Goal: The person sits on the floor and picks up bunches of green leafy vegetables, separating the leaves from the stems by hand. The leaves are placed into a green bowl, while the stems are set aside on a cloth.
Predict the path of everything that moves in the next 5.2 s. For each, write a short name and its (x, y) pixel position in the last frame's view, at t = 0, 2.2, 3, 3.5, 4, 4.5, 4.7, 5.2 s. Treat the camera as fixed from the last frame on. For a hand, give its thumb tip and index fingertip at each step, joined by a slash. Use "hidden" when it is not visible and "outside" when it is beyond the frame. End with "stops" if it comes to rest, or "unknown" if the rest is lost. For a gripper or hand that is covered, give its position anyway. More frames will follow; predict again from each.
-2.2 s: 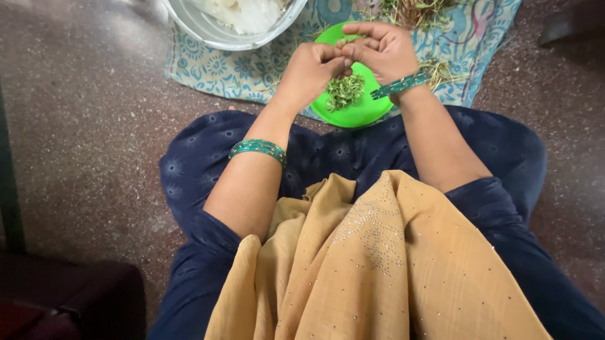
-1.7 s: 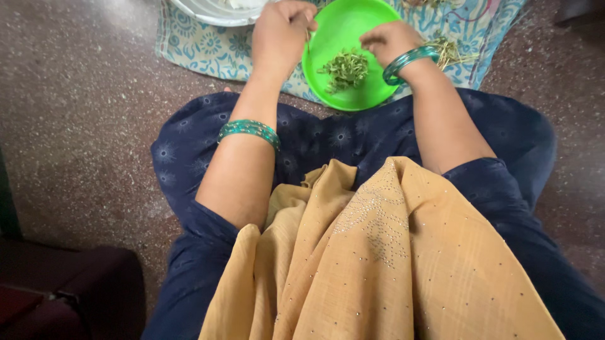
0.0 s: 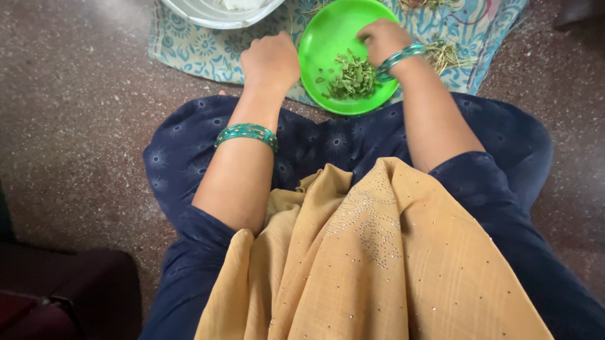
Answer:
thin rooted sprigs: hidden hidden (348, 12) (301, 5) (343, 13) outside (297, 26) hidden
left hand: (285, 54)/(282, 49) (332, 31)/(332, 3) outside outside outside outside (291, 12)/(291, 18) (272, 38)/(265, 41)
right hand: (369, 44)/(359, 39) outside (375, 15)/(355, 14) (367, 25)/(362, 14) (333, 43)/(320, 48) (345, 40)/(335, 44) (364, 47)/(354, 44) (347, 61)/(333, 53)

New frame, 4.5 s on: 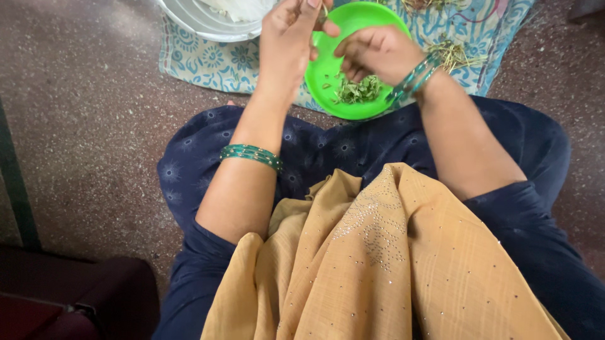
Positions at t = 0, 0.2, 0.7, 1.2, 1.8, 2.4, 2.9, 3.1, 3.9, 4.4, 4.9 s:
thin rooted sprigs: (322, 11) (302, 39) hidden hidden hidden hidden hidden hidden hidden hidden hidden
bunch of leafy greens: hidden hidden hidden hidden hidden outside outside outside outside (355, 4) (361, 8)
left hand: outside/(328, 6) (295, 26)/(296, 32) (279, 50)/(272, 53) (312, 57)/(301, 60) (324, 62)/(309, 62) (332, 64)/(318, 57) (337, 26)/(337, 17) (362, 19)/(369, 27) outside/(342, 12) (349, 21)/(356, 29) (355, 27)/(360, 38)
right hand: (350, 50)/(340, 54) (371, 53)/(360, 51) (354, 67)/(340, 60) outside outside outside outside outside (371, 3)/(359, 8) (362, 13)/outside (373, 10)/outside

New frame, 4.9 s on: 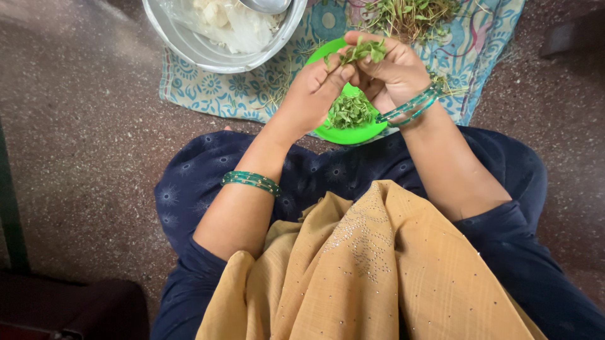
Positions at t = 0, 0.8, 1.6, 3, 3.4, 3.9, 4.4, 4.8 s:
bunch of leafy greens: (354, 56) (326, 29) (334, 40) (365, 60) (357, 69) (350, 66) (354, 63) (349, 60)
left hand: (350, 72)/(354, 81) (327, 44)/(336, 59) (337, 54)/(346, 68) (355, 77)/(366, 88) (356, 80)/(364, 93) (361, 89)/(364, 102) (358, 74)/(366, 85) (342, 72)/(363, 73)
right hand: (366, 58)/(351, 38) (379, 52)/(360, 32) (349, 73)/(342, 59) (393, 40)/(365, 24) (402, 24)/(374, 25) (351, 74)/(342, 71) (406, 21)/(400, 22) (404, 21)/(393, 33)

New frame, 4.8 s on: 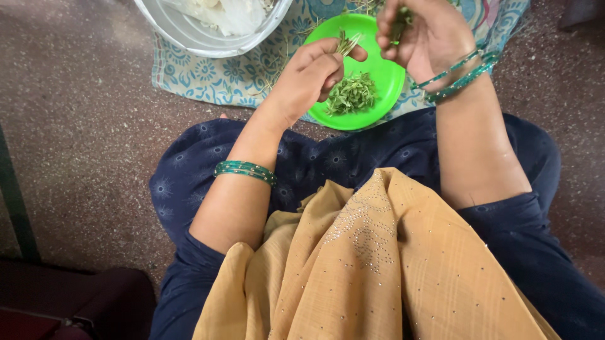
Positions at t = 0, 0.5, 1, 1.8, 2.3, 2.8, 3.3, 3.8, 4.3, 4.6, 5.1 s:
bunch of leafy greens: (347, 44) (339, 35) (327, 22) hidden hidden hidden hidden hidden hidden hidden hidden
left hand: (340, 58)/(362, 58) (336, 46)/(341, 57) (320, 39)/(337, 32) (273, 60)/(270, 56) (275, 50)/(276, 44) (282, 51)/(277, 46) (297, 46)/(296, 43) (326, 55)/(322, 57) (327, 53)/(326, 58) (283, 58)/(282, 56) (262, 58)/(261, 61)
right hand: (404, 2)/(392, 15) (345, 43)/(353, 33) (360, 36)/(362, 36) (368, 61)/(357, 45) (353, 64)/(342, 55) (351, 63)/(341, 55) (341, 50)/(340, 41) (332, 41)/(335, 21) (344, 28)/(338, 21) (371, 3)/(365, 5) outside/(388, 0)

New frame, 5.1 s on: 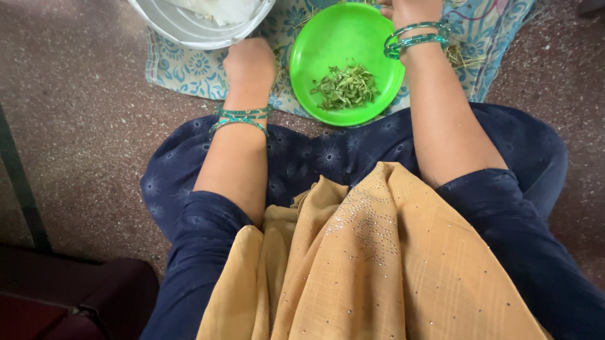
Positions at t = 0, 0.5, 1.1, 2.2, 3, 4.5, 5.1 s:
left hand: (260, 54)/(259, 57) (276, 55)/(274, 57) (286, 60)/(281, 57) (353, 80)/(350, 74) (272, 72)/(276, 72) (322, 93)/(309, 79) (330, 63)/(327, 44)
right hand: outside (352, 17)/outside outside (360, 65)/(361, 30) (357, 87)/(336, 71) outside outside

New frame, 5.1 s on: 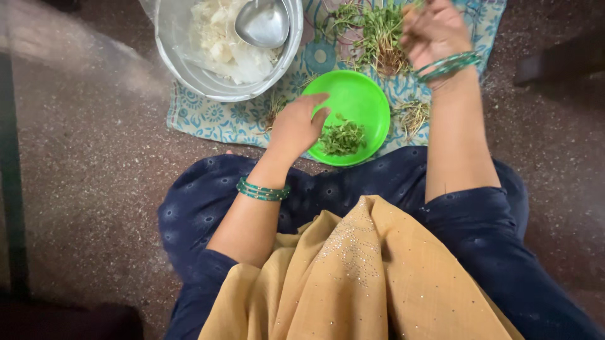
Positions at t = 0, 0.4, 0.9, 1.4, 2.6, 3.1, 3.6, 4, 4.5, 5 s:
green plastic bowl: (344, 117) (344, 117) (344, 117) (344, 117) (449, 67) (443, 67) (436, 67) (449, 48) (453, 29) (453, 37)
small leafy sprig: (414, 11) (346, 78) (356, 82) hidden hidden hidden hidden hidden hidden hidden
bundle of stripped stems: (273, 111) (273, 111) (273, 111) (273, 111) (288, 102) (396, 104) (411, 120) stops
small clump of stem scraps: (310, 81) (310, 81) (310, 81) (310, 81) (310, 81) (310, 81) (310, 81) (329, 87) (354, 94) (379, 101)
left hand: (327, 111)/(324, 96) (340, 95)/(343, 96) (291, 103)/(291, 106) (266, 109)/(264, 107) (283, 112)/(277, 108) (392, 114)/(381, 117) (303, 100)/(268, 106) (349, 96)/(324, 67) (311, 93)/(310, 78) (376, 100)/(376, 93)
right hand: (412, 17)/(418, 3) (349, 83)/(342, 58) (355, 93)/(351, 82) (384, 97)/(386, 84) (513, 51)/(508, 58) unknown

